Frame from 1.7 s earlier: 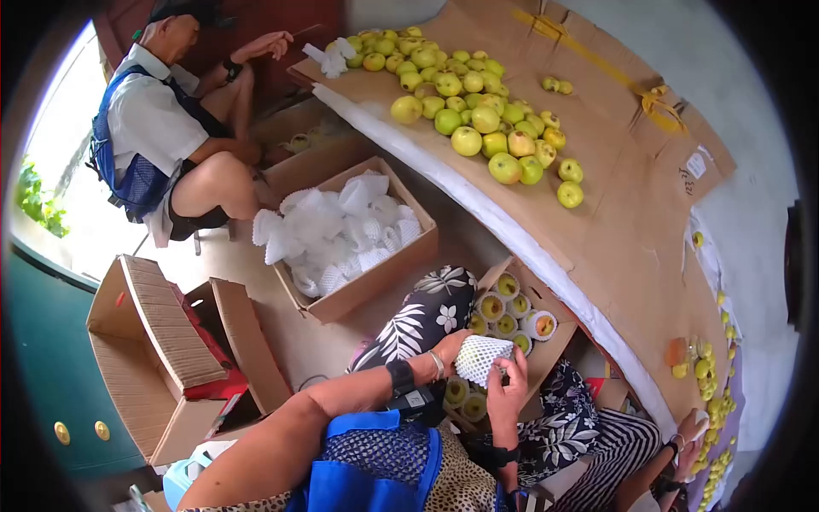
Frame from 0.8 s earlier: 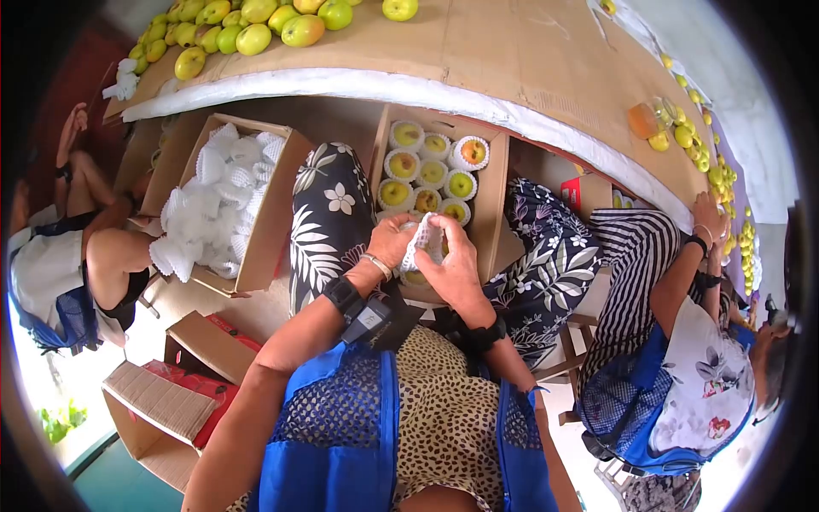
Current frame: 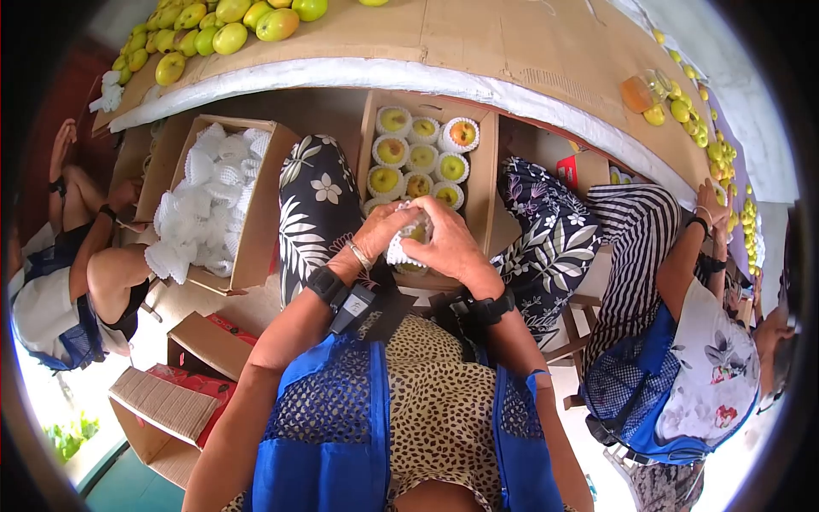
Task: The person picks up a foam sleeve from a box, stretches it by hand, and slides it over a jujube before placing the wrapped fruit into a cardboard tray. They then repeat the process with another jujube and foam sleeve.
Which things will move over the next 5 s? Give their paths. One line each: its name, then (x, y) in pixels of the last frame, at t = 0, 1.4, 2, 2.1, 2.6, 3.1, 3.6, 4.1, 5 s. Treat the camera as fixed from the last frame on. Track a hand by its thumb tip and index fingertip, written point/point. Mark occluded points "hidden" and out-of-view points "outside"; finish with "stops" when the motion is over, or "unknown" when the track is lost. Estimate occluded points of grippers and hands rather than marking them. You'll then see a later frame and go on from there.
yellow-green jujube: (412, 234) (394, 223) (411, 217) (410, 218) (409, 228) (362, 193) (393, 194) (416, 218) (414, 223)
white foam net sleeve: (406, 243) (395, 220) (403, 217) (401, 219) (406, 232) (366, 195) (393, 195) (415, 219) (413, 224)
left hand: (414, 206)/(423, 217) (380, 196)/(393, 198) (386, 197)/(408, 195) (388, 198)/(410, 197) (401, 198)/(419, 203) (345, 167)/(370, 167) (374, 167)/(387, 164) (297, 172)/(299, 162) (302, 170)/(303, 162)
right hand: (406, 242)/(416, 209) (406, 235)/(420, 226) (390, 243)/(427, 185) (391, 240)/(425, 186) (397, 246)/(416, 189) (440, 177)/(436, 164) (401, 192)/(390, 178) (419, 218)/(429, 208) (415, 228)/(421, 204)

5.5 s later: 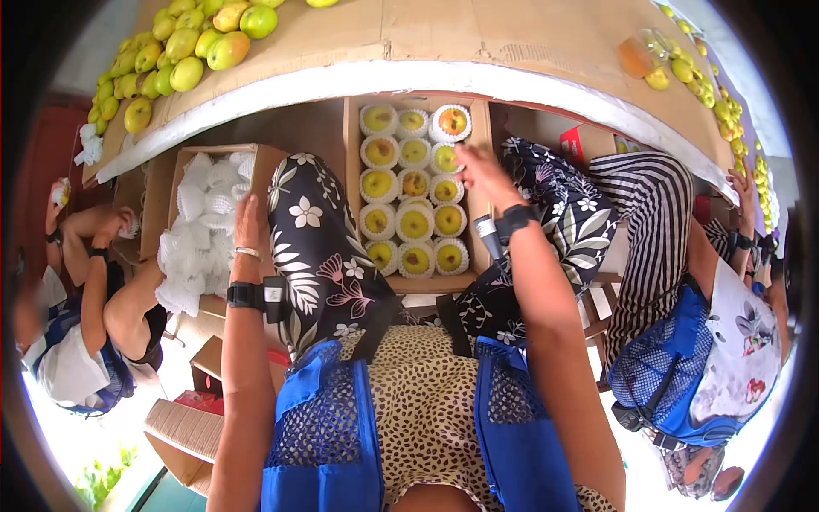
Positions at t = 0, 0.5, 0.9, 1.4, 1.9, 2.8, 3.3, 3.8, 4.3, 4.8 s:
white foam net sleeve: hidden hidden hidden hidden hidden hidden hidden hidden (227, 291) (226, 261)
left hand: (256, 206)/(250, 196) (259, 237)/(263, 230) (260, 243)/(270, 237) (301, 245)/(301, 229) (186, 290)/(159, 303) (202, 248)/(192, 251) (225, 283)/(215, 279) (250, 275)/(244, 273) (214, 281)/(202, 277) (211, 250)/(206, 235)
right hand: (456, 149)/(452, 154) (577, 152)/(568, 136) (580, 144)/(571, 132) (602, 169)/(600, 153) (573, 110)/(555, 91) (534, 72)/(518, 60) (511, 72)/(495, 59) (501, 75)/(487, 61) (510, 82)/(497, 67) (503, 83)/(487, 67)

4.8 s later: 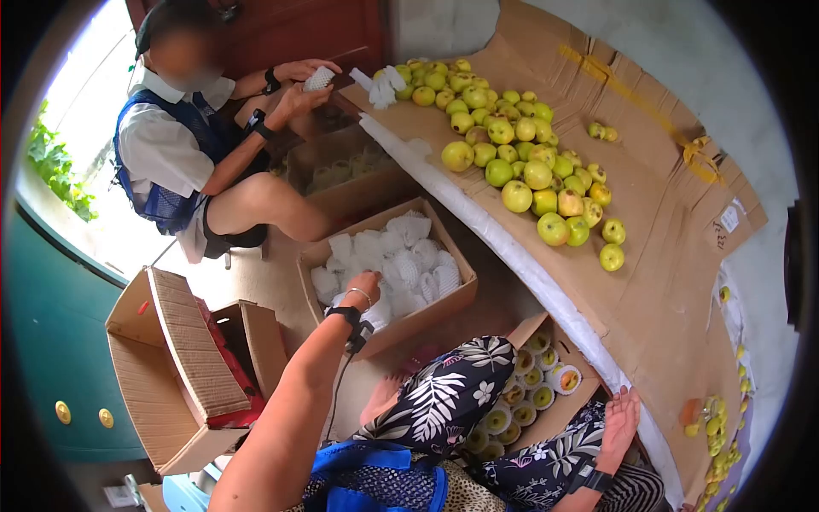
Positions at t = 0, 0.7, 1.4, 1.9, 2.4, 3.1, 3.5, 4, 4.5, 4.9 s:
white foam net sleeve: (374, 307) (478, 380) (493, 387) (492, 405) (494, 397) (502, 404) (514, 418) (493, 427) (496, 390) (506, 389)
left hand: (375, 288)/(382, 275) (477, 396)/(479, 380) (502, 381)/(498, 381) (498, 398)/(504, 393) (489, 386)/(496, 380) (496, 391)/(504, 387) (483, 379)/(484, 385) (484, 430)/(503, 400) (491, 407)/(503, 376) (495, 413)/(495, 391)
right hand: (633, 403)/(632, 387) (502, 388)/(502, 374) (507, 392)/(511, 378) (516, 387)/(509, 383) (521, 382)/(509, 368) (532, 396)/(526, 392) (531, 394)/(531, 377) (505, 415)/(514, 397) (523, 407)/(519, 386) (520, 398)/(519, 388)

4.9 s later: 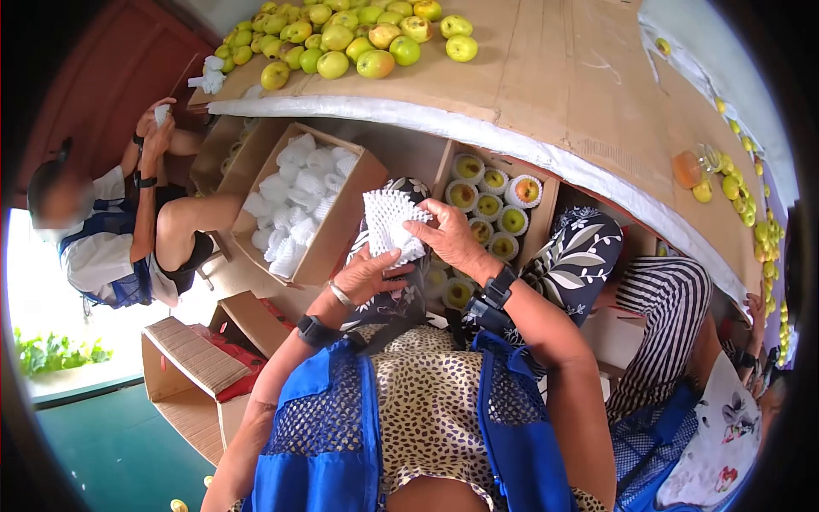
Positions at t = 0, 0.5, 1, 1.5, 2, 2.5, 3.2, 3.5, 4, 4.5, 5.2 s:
white foam net sleeve: (394, 224) (391, 226) (360, 208) (392, 196) (374, 226) (378, 219) (386, 218) (391, 222) (392, 221) (395, 221) (366, 201)
yellow-green jujube: (335, 38) (335, 38) (335, 38) (335, 38) (335, 38) (335, 38) (335, 38) (335, 38) (330, 22) (342, 17) (468, 123)
left hand: (394, 254)/(397, 234) (405, 267)/(401, 235) (378, 232)/(385, 223) (382, 228)/(357, 198) (362, 211)/(346, 206) (365, 200)/(357, 192) (368, 214)/(349, 193) (412, 251)/(406, 205) (401, 245)/(401, 195) (406, 245)/(400, 194) (369, 208)/(366, 196)
right hand: (406, 225)/(411, 217) (401, 226)/(416, 222) (429, 193)/(424, 197) (410, 222)/(401, 212) (398, 220)/(399, 215) (395, 212)/(398, 206) (401, 171)/(414, 155) (371, 28)/(376, 5) (339, 43)/(324, 29) (332, 35)/outside (497, 129)/(460, 104)

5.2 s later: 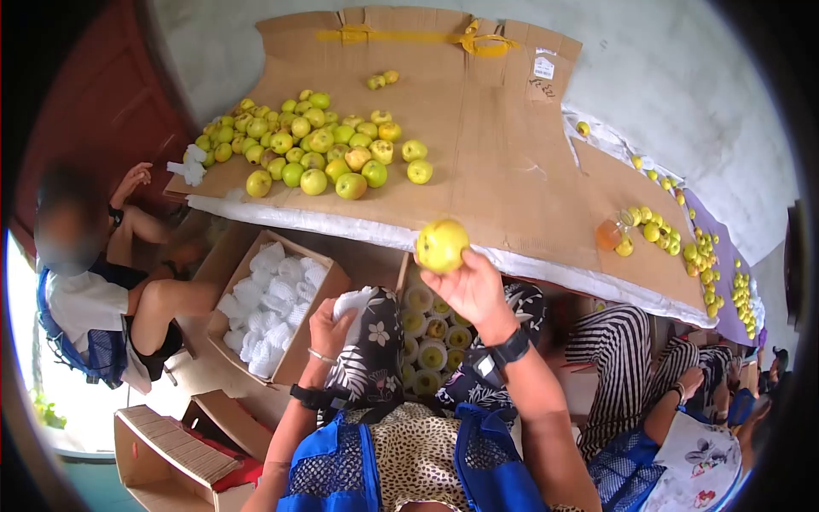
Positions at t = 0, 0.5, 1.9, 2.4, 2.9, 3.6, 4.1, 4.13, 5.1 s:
white foam net sleeve: (352, 307) (375, 351) (390, 313) (402, 310) (402, 307) (392, 297) (392, 303) (392, 303) (417, 293)
yellow-green jujube: (442, 246) (420, 332) (401, 341) (408, 324) (426, 311) (396, 316) (393, 324) (392, 324) (420, 301)
left hand: (355, 313)/(352, 303) (381, 361)/(376, 326) (395, 323)/(384, 316) (387, 330)/(384, 324) (411, 333)/(405, 325) (399, 325)/(383, 299) (392, 333)/(376, 300) (392, 332)/(375, 300) (395, 326)/(399, 309)
right hand: (465, 251)/(437, 233) (437, 326)/(405, 320) (415, 345)/(404, 318) (415, 338)/(423, 294) (412, 324)/(431, 299) (418, 317)/(418, 307) (411, 322)/(413, 316) (408, 323)/(410, 317) (417, 323)/(435, 292)

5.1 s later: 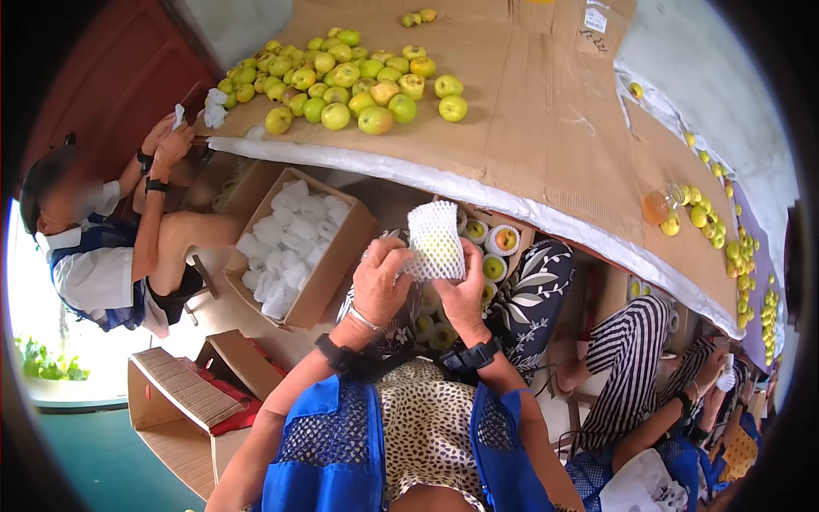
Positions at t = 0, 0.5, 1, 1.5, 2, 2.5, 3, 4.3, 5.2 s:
white foam net sleeve: (435, 241) (429, 252) (420, 279) (387, 270) (399, 281) (399, 278) (385, 271) (398, 274) (382, 278)
yellow-green jujube: (438, 250) (436, 264) (424, 284) (384, 270) (393, 280) (393, 277) (379, 271) (400, 276) (383, 268)
left hand: (405, 276)/(411, 256) (424, 300)/(424, 283) (407, 246)/(418, 228) (362, 242)/(389, 238) (377, 253)/(395, 252) (370, 250)/(386, 248) (359, 245)/(380, 243) (384, 259)/(388, 258) (364, 250)/(392, 246)
right hand: (431, 274)/(456, 241) (434, 266)/(446, 242) (415, 288)/(423, 257) (446, 251)/(461, 227) (394, 290)/(402, 257) (390, 285)/(406, 251) (396, 286)/(397, 272) (392, 288)/(400, 252) (414, 272)/(407, 262)

